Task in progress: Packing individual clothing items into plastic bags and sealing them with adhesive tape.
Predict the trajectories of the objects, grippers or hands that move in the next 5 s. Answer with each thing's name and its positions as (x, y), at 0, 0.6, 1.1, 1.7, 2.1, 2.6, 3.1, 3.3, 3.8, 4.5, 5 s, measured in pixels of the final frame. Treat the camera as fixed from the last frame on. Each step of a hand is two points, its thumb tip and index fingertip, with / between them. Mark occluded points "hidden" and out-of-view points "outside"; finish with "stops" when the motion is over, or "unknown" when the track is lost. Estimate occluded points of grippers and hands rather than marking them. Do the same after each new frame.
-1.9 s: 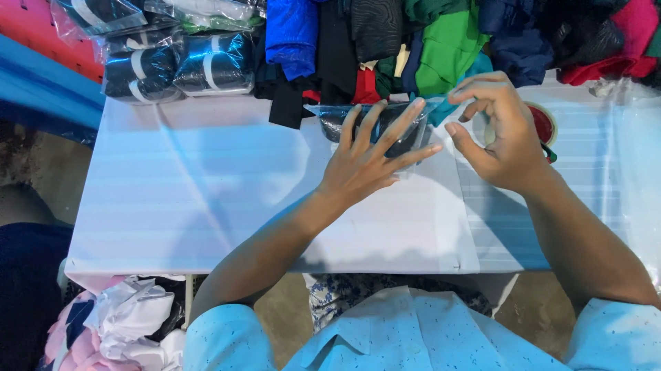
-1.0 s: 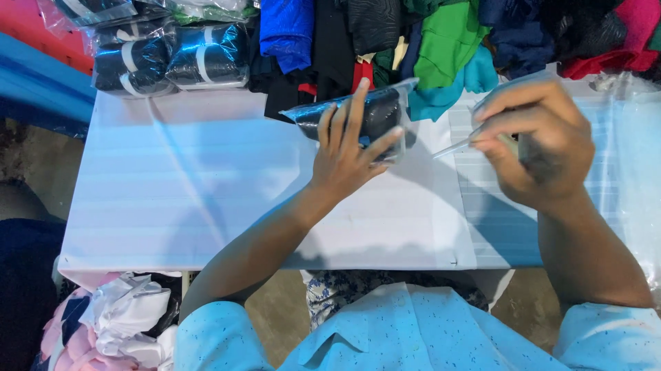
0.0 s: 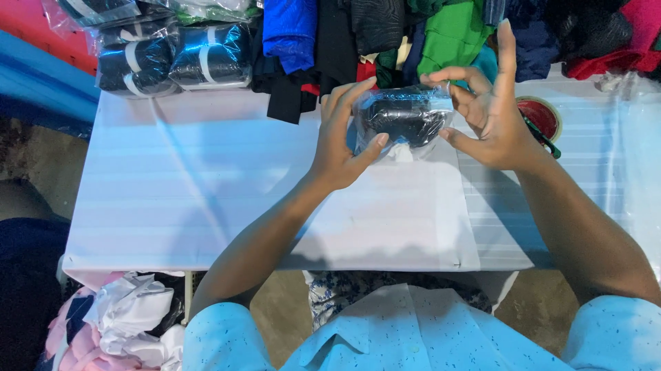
black garment in clear plastic bag: (401, 120) (404, 123) (400, 134) (392, 147) (389, 150) (389, 143) (389, 144) (399, 138) (402, 141) (407, 142) (401, 148)
strip of clear tape: (500, 12) (454, 14) (414, 16) (382, 49) (372, 47) (385, 21) (384, 24) (395, 20) (425, 10) (411, 112) (401, 137)
left hand: (384, 132)/(375, 83) (370, 113)/(398, 93) (370, 120)/(399, 113) (382, 131)/(397, 133) (393, 165)/(401, 112) (412, 161)/(395, 111) (406, 164)/(393, 98) (393, 159)/(399, 100) (388, 137)/(399, 93) (391, 143)/(401, 100) (395, 148)/(396, 105)
right hand: (439, 128)/(505, 34) (485, 47)/(478, 8) (440, 83)/(433, 18) (377, 139)/(402, 55) (384, 124)/(393, 53) (389, 116)/(407, 35) (397, 125)/(400, 42) (386, 125)/(439, 9) (386, 127)/(431, 17) (425, 101)/(426, 96) (391, 136)/(405, 128)

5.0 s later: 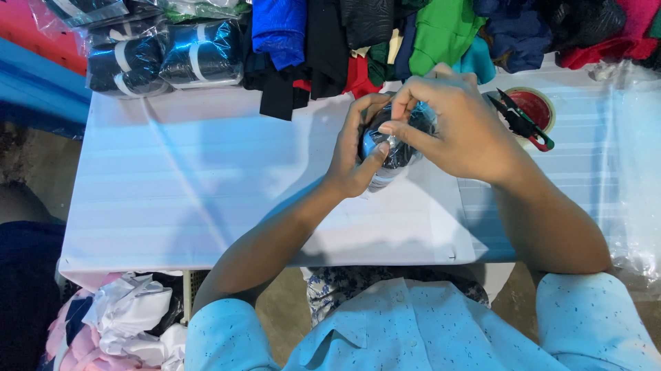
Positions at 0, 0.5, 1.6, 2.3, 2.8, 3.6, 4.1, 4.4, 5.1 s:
black garment in clear plastic bag: (393, 142) (387, 143) (383, 146) (384, 151) (390, 144) (393, 141) (368, 128) (373, 127) (389, 127)
left hand: (387, 143)/(386, 99) (386, 143)/(385, 100) (387, 142)/(381, 89) (375, 144)/(383, 98) (373, 150)/(378, 98) (370, 151)/(378, 104) (312, 92)/(357, 91) (316, 87)/(344, 83) (345, 101)/(354, 88)
right hand: (382, 131)/(396, 123) (382, 132)/(399, 121) (374, 129)/(394, 117) (380, 125)/(396, 122) (385, 127)/(381, 77) (407, 86)/(404, 60) (478, 65)/(475, 44) (494, 69)/(496, 53) (483, 149)/(530, 106)

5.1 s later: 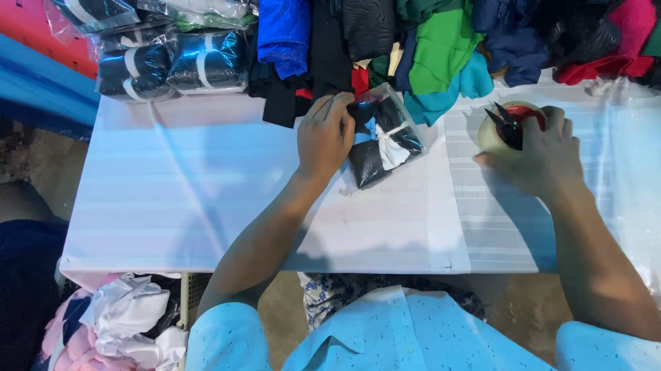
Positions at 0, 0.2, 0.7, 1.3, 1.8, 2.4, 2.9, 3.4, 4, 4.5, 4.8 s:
black garment in clear plastic bag: (380, 138) (373, 173) stops
roll of clear adhesive tape: (508, 130) (505, 128) (413, 130) (385, 117) (393, 108) (398, 119) (394, 131) (391, 132) (393, 137) (384, 133) (385, 132)
black thread snips with red and green handle: (508, 126) (529, 127) (449, 123) (420, 38) (439, 27) (485, 24) (459, 33) (457, 35) (468, 27) (489, 67) (497, 82)
left hand: (344, 110)/(353, 99) (368, 115)/(373, 105) (414, 160)/(408, 89) (390, 133)/(383, 81) (411, 117)/(400, 58) (422, 120)/(416, 80) (424, 126)/(392, 31) (421, 131)/(411, 58) (424, 142)/(394, 37) (415, 128)/(393, 43) (418, 129)/(399, 46)
right hand: (479, 161)/(526, 121) (491, 156)/(510, 127) (406, 177)/(420, 103) (381, 89)/(406, 75) (393, 63)/(417, 51) (415, 42)/(439, 43) (413, 55)/(466, 52) (398, 57)/(445, 46) (409, 63)/(429, 30) (499, 1)/(504, 35) (493, 90)/(503, 90)

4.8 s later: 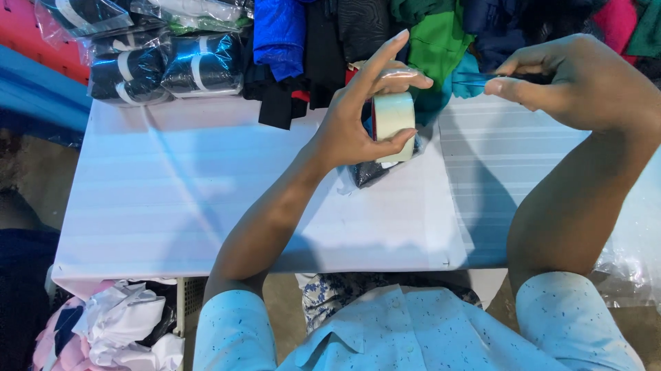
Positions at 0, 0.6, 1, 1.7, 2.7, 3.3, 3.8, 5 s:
black thread snips with red and green handle: (496, 79) (440, 100) (441, 94) (444, 92) (448, 91) (431, 97) (430, 92) (474, 25)
strip of clear tape: hidden hidden hidden hidden hidden hidden (406, 81) (394, 30)
left hand: (419, 127)/(401, 45) (421, 131)/(406, 50) (422, 133)/(408, 53) (421, 134)/(408, 53) (423, 135)/(410, 55) (422, 136)/(408, 57) (423, 136)/(408, 57) (414, 119)/(384, 33)
right hand: (489, 89)/(498, 89) (446, 103)/(455, 113) (436, 99)/(457, 113) (432, 99)/(453, 111) (441, 99)/(468, 106) (420, 102)/(454, 114) (416, 99)/(455, 114) (446, 59)/(452, 50)

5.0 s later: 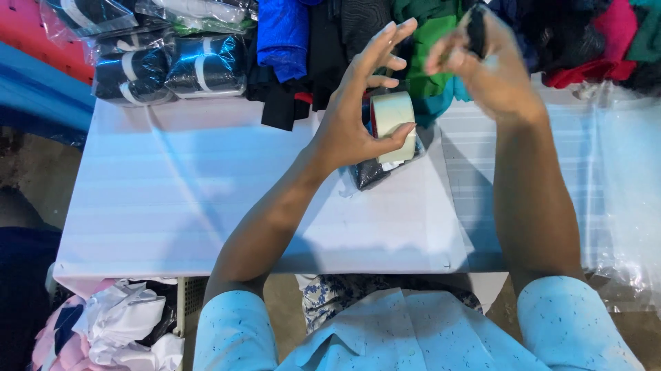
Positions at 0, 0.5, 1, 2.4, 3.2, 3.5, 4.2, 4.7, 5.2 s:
black garment in clear plastic bag: (380, 167) (380, 167) (371, 138) (386, 167) (389, 166) (392, 158) (383, 146) stops
roll of clear adhesive tape: (393, 126) (452, 121) (502, 139) (520, 131) stops
black thread snips with red and green handle: (476, 29) (489, 87) (507, 119) (515, 132) stops
strip of clear tape: (398, 33) hidden hidden (401, 121) (398, 156) (407, 156) (387, 146) (384, 145) hidden
left hand: (416, 121)/(388, 35) (371, 92)/(358, 27) (354, 137)/(337, 75) (408, 188)/(378, 119) (414, 186)/(364, 97) (419, 182)/(382, 109) (407, 183)/(362, 110) (407, 183)/(367, 118) (408, 181)/(383, 150)
right hand: (448, 62)/(455, 53) (448, 137)/(471, 96) (488, 147)/(521, 125) (422, 116)/(406, 89) (409, 156)/(415, 157) (417, 150)/(420, 143) (388, 137)/(399, 135) stops

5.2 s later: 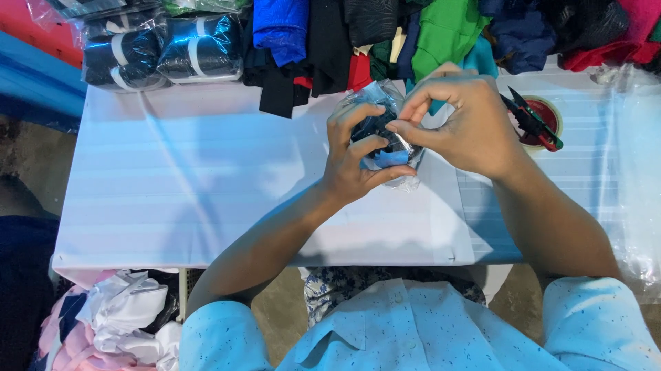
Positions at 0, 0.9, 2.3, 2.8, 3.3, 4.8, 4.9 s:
black garment in clear plastic bag: (384, 135) (386, 132) (384, 135) (384, 134) (382, 133) (397, 101) (397, 104)
left hand: (413, 173)/(387, 140) (414, 163)/(381, 129) (409, 165)/(379, 143) (393, 165)/(347, 96) (393, 163)/(347, 85) (379, 132)/(360, 86) (360, 130)/(366, 93)
right hand: (389, 125)/(407, 125) (401, 113)/(410, 111) (391, 113)/(387, 79) (412, 89)/(393, 78) (397, 128)/(403, 59) (440, 97)/(427, 77) (438, 94)/(429, 71)

